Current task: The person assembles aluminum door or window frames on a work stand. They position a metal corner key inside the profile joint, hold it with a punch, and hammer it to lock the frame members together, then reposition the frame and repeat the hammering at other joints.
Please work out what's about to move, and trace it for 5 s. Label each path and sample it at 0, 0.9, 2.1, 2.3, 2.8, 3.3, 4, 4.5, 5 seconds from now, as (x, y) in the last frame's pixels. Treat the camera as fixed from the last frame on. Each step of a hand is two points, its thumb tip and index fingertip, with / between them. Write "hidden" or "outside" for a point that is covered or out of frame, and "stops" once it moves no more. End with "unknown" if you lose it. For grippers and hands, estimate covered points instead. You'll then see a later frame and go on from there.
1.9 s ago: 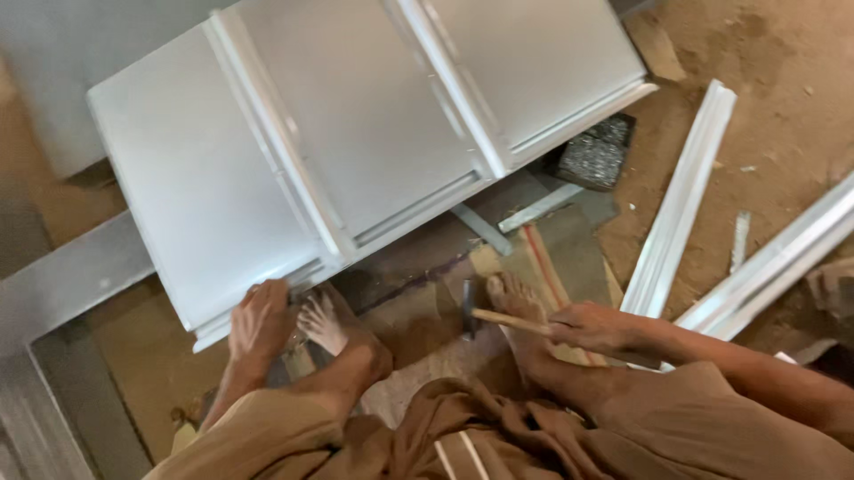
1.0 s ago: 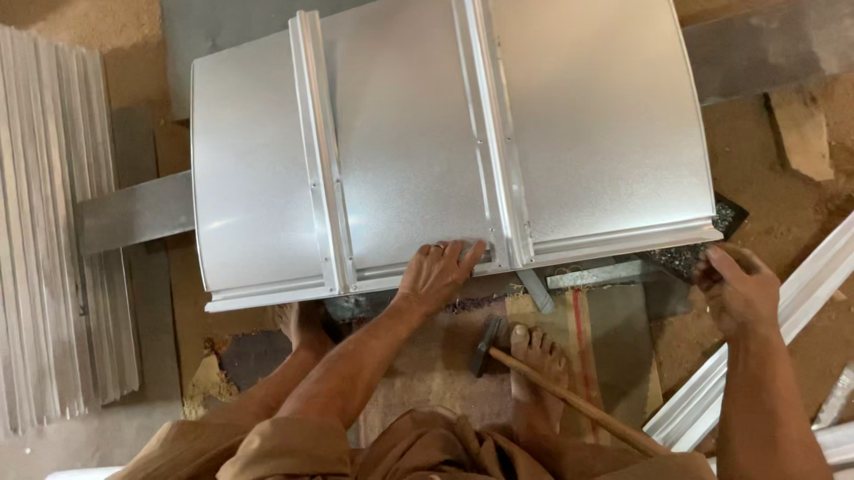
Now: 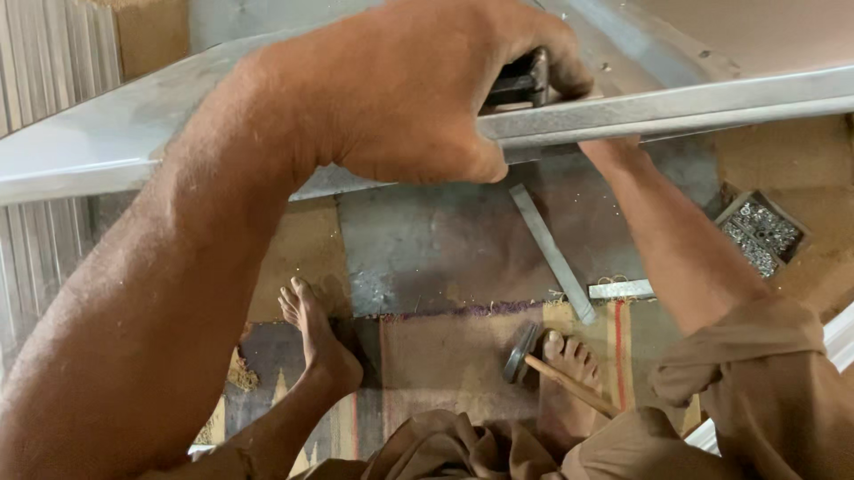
curved ribbed sheet-metal panel: (494, 67) (442, 157) (443, 156) (443, 156) (443, 156) (446, 151) (438, 80) (437, 160) (450, 160)
wooden-handled hammer: (582, 392) (588, 392) (650, 51) (605, 63) (600, 204) (537, 374) (537, 374) (537, 374) (570, 364)
dark steel punch: (514, 85) hidden (556, 92) (525, 72) (509, 67) (494, 86) (444, 149) hidden hidden
left hand: (484, 156)/(584, 81) (479, 303)/(502, 285) (562, 96)/(560, 78) (536, 73)/(535, 62) (522, 58)/(523, 58) (471, 310)/(487, 288) (414, 194)/(486, 151) (444, 296)/(485, 278) (468, 305)/(490, 291)
right hand: (581, 53)/(557, 62) (589, 401)/(597, 389) (674, 136)/(689, 167) (671, 145)/(688, 168) (640, 267)/(657, 285) (595, 361)/(590, 360) (561, 84)/(540, 89) (591, 229)/(586, 225) (595, 376)/(611, 365)

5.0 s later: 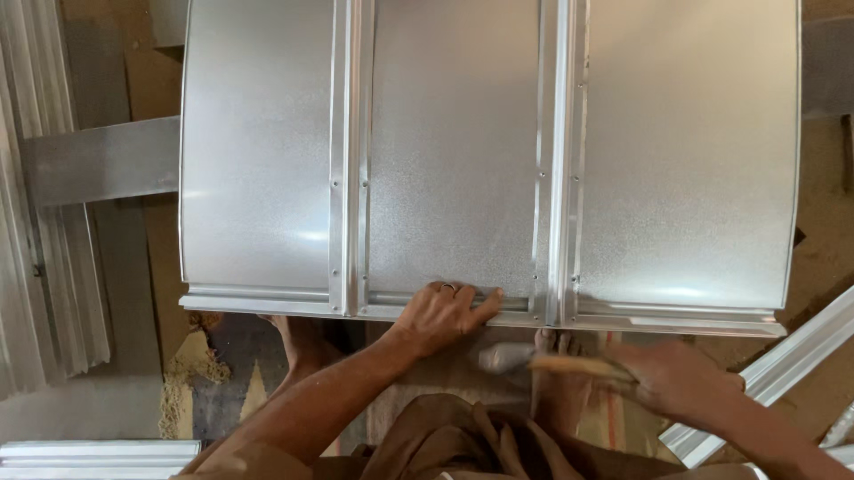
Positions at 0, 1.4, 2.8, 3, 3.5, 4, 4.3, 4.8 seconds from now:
curved ribbed sheet-metal panel: (459, 140) (460, 144) (485, 125) (522, 96) (492, 84) (488, 161) (494, 144) (488, 152)
wooden-handled hammer: (594, 369) (767, 28) (480, 378) (480, 378) (480, 378) (531, 362) (522, 384) (377, 166)
dark steel punch: hidden (510, 39) (394, 313) (367, 246) (328, 169) (352, 112) (360, 94) (368, 75)
left hand: (477, 300)/(502, 287) (523, 50)/(521, 50) (359, 308)/(390, 278) (317, 264)/(358, 231) (255, 197)/(298, 166) (391, 319)/(404, 296) (389, 310)/(411, 288) (372, 82)/(372, 70)
right hand: (607, 376)/(621, 365) (726, 149)/(706, 170) (524, 275)/(530, 269) (495, 200)/(505, 187) (397, 104)/(416, 94) (553, 369)/(576, 360) (561, 385)/(564, 363) (499, 168)/(519, 172)

